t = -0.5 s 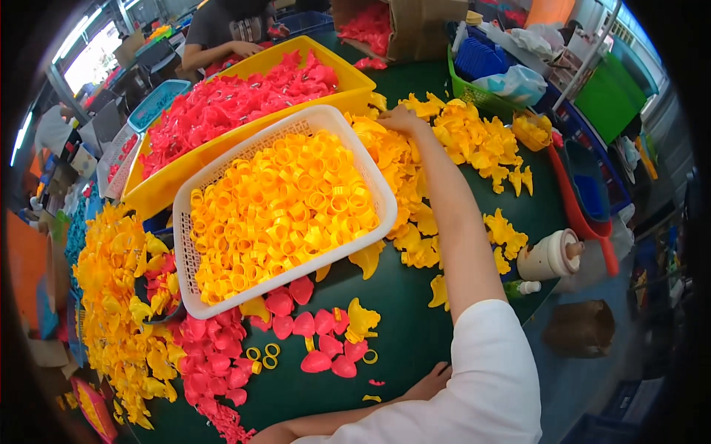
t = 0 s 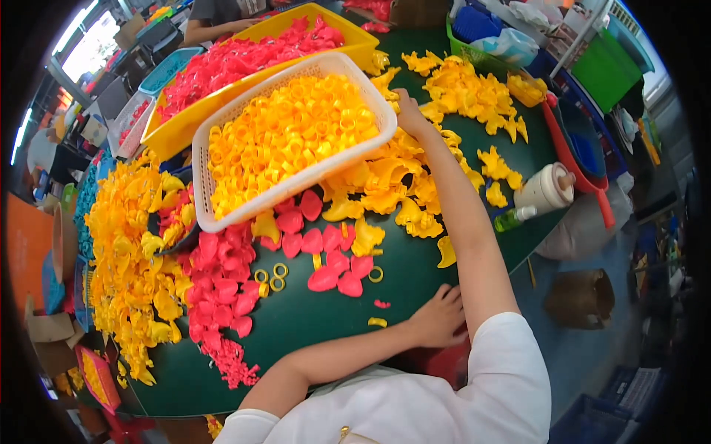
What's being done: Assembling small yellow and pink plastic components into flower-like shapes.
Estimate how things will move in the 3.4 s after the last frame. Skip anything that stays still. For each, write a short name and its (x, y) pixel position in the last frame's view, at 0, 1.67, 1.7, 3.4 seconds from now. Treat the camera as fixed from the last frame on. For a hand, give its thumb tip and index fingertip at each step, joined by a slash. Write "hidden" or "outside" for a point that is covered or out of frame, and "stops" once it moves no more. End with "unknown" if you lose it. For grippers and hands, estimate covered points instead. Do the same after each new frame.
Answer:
bunch of yellow plastic petal pieces: (389, 169) (334, 231) (328, 227) (343, 246)
left hand: (466, 334)/(471, 310) (282, 375)/(280, 370) (252, 370)/(249, 366) (300, 371)/(294, 366)
right hand: (385, 120)/(394, 97) (330, 257)/(332, 246) (321, 257)/(324, 246) outside

